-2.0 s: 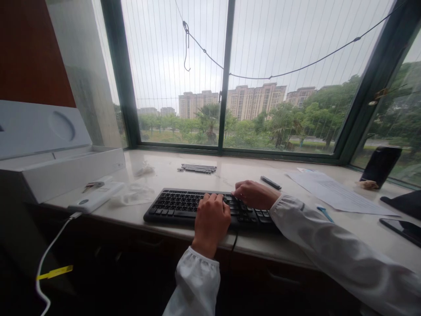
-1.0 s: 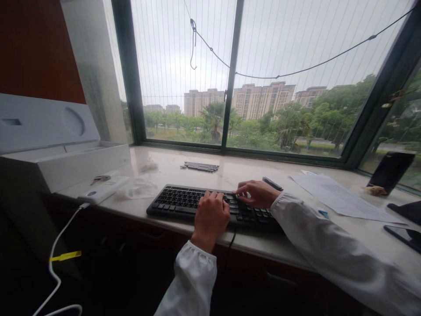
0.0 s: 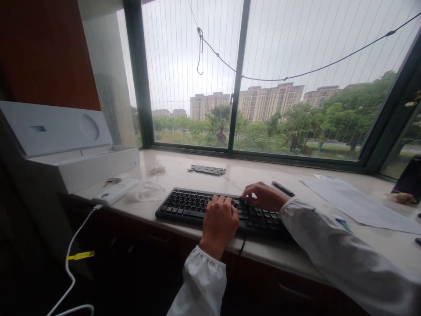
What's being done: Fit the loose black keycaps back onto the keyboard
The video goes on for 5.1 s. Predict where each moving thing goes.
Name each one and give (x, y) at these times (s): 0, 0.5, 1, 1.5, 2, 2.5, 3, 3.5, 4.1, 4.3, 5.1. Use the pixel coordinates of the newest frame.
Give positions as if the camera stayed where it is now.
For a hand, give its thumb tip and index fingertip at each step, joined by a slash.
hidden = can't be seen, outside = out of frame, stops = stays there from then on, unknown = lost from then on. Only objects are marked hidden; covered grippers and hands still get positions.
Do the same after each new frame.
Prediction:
right hand: (247, 199)/(241, 202) (240, 200)/(244, 204) (238, 198)/(249, 205) (239, 196)/(253, 206) (239, 196)/(251, 205) (241, 193)/(250, 202) (241, 196)/(250, 204) (244, 196)/(240, 199) stops

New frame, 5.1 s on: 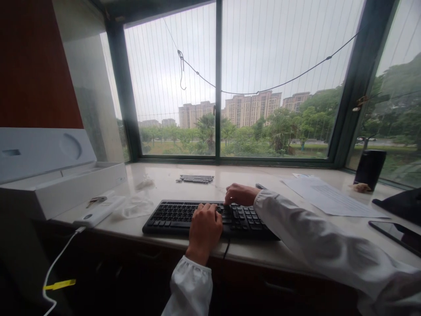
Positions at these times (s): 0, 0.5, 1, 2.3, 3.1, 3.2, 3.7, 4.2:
right hand: (226, 203)/(228, 207) (232, 211)/(229, 212) (227, 205)/(232, 212) (228, 203)/(224, 204) (234, 202)/(226, 206) (235, 202)/(227, 207) (234, 203)/(226, 207) (232, 198)/(228, 202)

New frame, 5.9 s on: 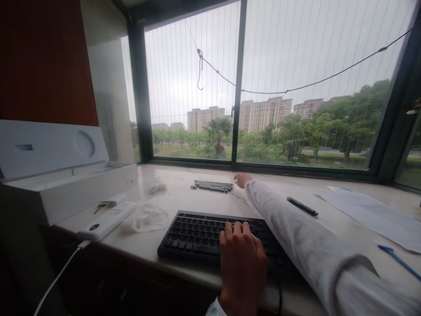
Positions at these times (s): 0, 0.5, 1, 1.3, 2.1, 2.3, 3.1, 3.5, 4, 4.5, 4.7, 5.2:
black keycap: hidden (236, 181) (242, 181) (250, 209) (255, 221) (257, 222) (257, 222) (256, 223) (257, 224) (254, 223) (253, 223) hidden
left hand: (249, 235)/(251, 229) (249, 235)/(251, 227) (251, 234)/(252, 226) (252, 235)/(253, 226) (251, 235)/(252, 227) (251, 234)/(252, 227) (252, 235)/(253, 229) (259, 238)/(260, 225) (260, 238)/(258, 226) (259, 237)/(254, 227) stops
right hand: (234, 183)/(234, 180) (236, 182)/(238, 180) (243, 182)/(244, 183) (253, 213)/(251, 209) (259, 225)/(254, 221) (261, 228)/(258, 222) (261, 229)/(257, 219) (262, 228)/(255, 218) (260, 225)/(255, 218) (257, 224)/(252, 219) (257, 227)/(251, 219) (256, 221)/(252, 219)

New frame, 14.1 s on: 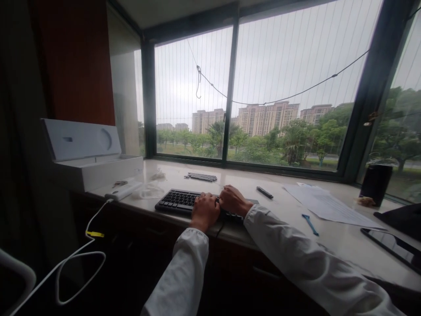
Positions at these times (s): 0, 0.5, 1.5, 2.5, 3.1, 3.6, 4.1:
left hand: (218, 202)/(218, 202) (217, 202)/(218, 200) (217, 202)/(219, 200) (219, 200)/(218, 201) (215, 173)/(213, 175) (217, 175)/(217, 175) (223, 171)/(224, 170)
right hand: (222, 198)/(223, 202) (224, 198)/(223, 202) (227, 186)/(224, 187) (231, 185)/(235, 189) (228, 189)/(232, 193) stops

